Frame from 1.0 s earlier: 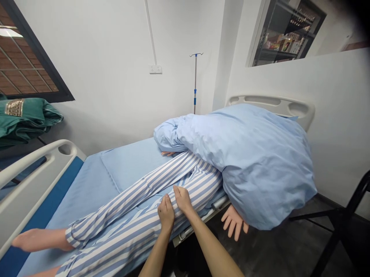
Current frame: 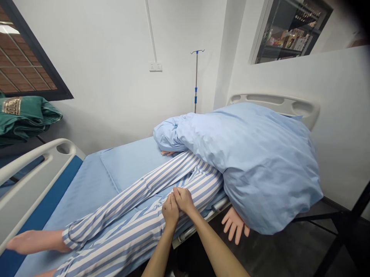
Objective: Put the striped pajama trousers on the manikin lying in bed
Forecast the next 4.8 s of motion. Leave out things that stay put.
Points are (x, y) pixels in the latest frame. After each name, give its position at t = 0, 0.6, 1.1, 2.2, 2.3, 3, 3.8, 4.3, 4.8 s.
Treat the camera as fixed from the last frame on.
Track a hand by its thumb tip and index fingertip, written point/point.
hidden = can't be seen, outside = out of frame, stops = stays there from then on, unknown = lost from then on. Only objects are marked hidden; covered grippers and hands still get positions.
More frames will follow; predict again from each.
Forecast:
left hand: (172, 195)/(177, 198) (175, 190)/(178, 196) (174, 188)/(177, 196) (180, 180)/(183, 188) (180, 178)/(183, 186) (182, 179)/(186, 187) (188, 177)/(192, 185) (195, 172)/(198, 177) (196, 173)/(200, 177)
right hand: (175, 187)/(174, 197) (177, 187)/(175, 196) (177, 183)/(177, 191) (183, 177)/(182, 185) (184, 177)/(182, 185) (185, 173)/(184, 182) (194, 167)/(195, 176) (197, 167)/(197, 175) (200, 164)/(203, 172)

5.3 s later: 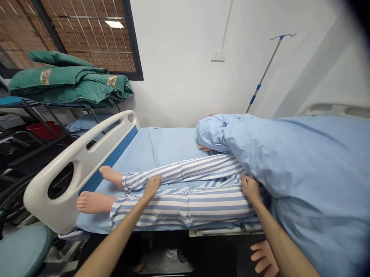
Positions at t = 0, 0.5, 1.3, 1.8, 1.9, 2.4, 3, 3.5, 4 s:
left hand: (163, 176)/(161, 186) (137, 192)/(140, 192) (129, 190)/(135, 187) (126, 193)/(133, 191) (127, 194)/(134, 192) (122, 189)/(126, 195) (130, 192)/(134, 197) (129, 187)/(130, 195) (136, 191)/(141, 196)
right hand: (243, 176)/(242, 184) (217, 177)/(218, 183) (130, 187)/(128, 195) (129, 187)/(128, 195) (126, 187)/(126, 195) (130, 192)/(127, 199) (133, 185)/(132, 193) (139, 190)/(137, 196) (140, 189)/(137, 196)

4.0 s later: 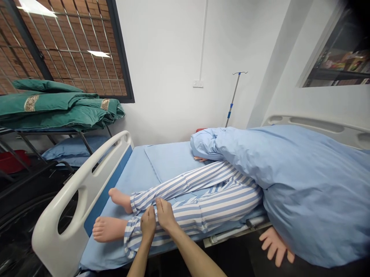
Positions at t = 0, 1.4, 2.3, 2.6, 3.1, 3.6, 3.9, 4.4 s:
left hand: (153, 206)/(156, 212) (168, 200)/(170, 208) (170, 198)/(172, 206) (177, 200)/(178, 207) (176, 200)/(177, 208) (183, 201)/(184, 209) (181, 201)/(182, 209) (186, 202)/(187, 208)
right hand: (159, 201)/(155, 211) (173, 200)/(169, 209) (178, 198)/(177, 208) (180, 198)/(181, 207) (184, 199)/(183, 209) (192, 191)/(191, 201) (188, 198)/(186, 208) (193, 194)/(193, 203)

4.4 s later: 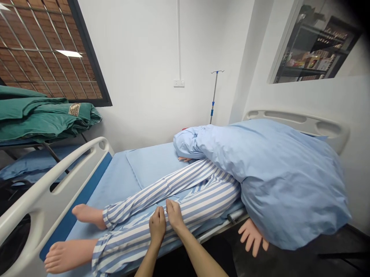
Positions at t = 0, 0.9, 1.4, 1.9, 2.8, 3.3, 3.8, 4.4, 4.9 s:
left hand: (162, 208)/(163, 215) (174, 201)/(174, 209) (167, 201)/(167, 210) (183, 198)/(185, 206) (193, 196)/(195, 203) (192, 193)/(193, 201) (194, 195)/(196, 198) (196, 187)/(199, 193) (197, 190)/(200, 195)
right hand: (168, 199)/(168, 209) (187, 188)/(187, 197) (180, 194)/(181, 204) (186, 189)/(187, 199) (193, 188)/(195, 196) (195, 192)/(196, 201) (197, 191)/(195, 201) (199, 186)/(196, 194) (200, 182)/(201, 191)

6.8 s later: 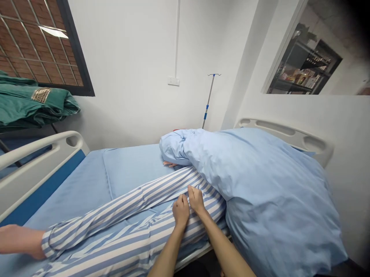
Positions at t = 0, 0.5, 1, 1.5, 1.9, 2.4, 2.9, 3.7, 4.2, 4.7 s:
manikin in striped pajama trousers: (188, 182) (188, 182) (188, 182) (188, 182) (160, 205) (169, 207) (175, 207) (173, 207) (173, 204) (176, 201)
left hand: (184, 195)/(187, 201) (190, 190)/(195, 195) (153, 206)/(156, 212) unknown
right hand: (191, 185)/(188, 195) (194, 188)/(193, 195) (191, 190)/(193, 199) (129, 208)/(134, 205) (26, 260)/(42, 238) (40, 258)/(49, 234) (26, 193)/(37, 169) (58, 113)/(75, 97) (31, 241)/(36, 219) (38, 252)/(41, 233)

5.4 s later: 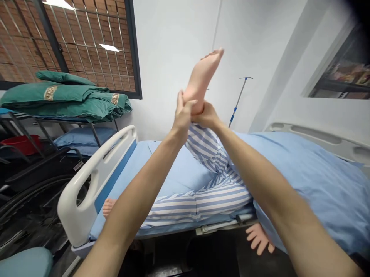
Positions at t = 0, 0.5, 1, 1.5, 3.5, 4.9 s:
manikin in striped pajama trousers: (219, 178) (216, 178) (211, 180) (209, 179) (194, 185) (220, 184)
right hand: (190, 117)/(191, 107) (173, 127)/(176, 116) (140, 191)/(140, 182) (141, 181)/(141, 172) (140, 190)/(140, 190) (130, 222)/(134, 202)

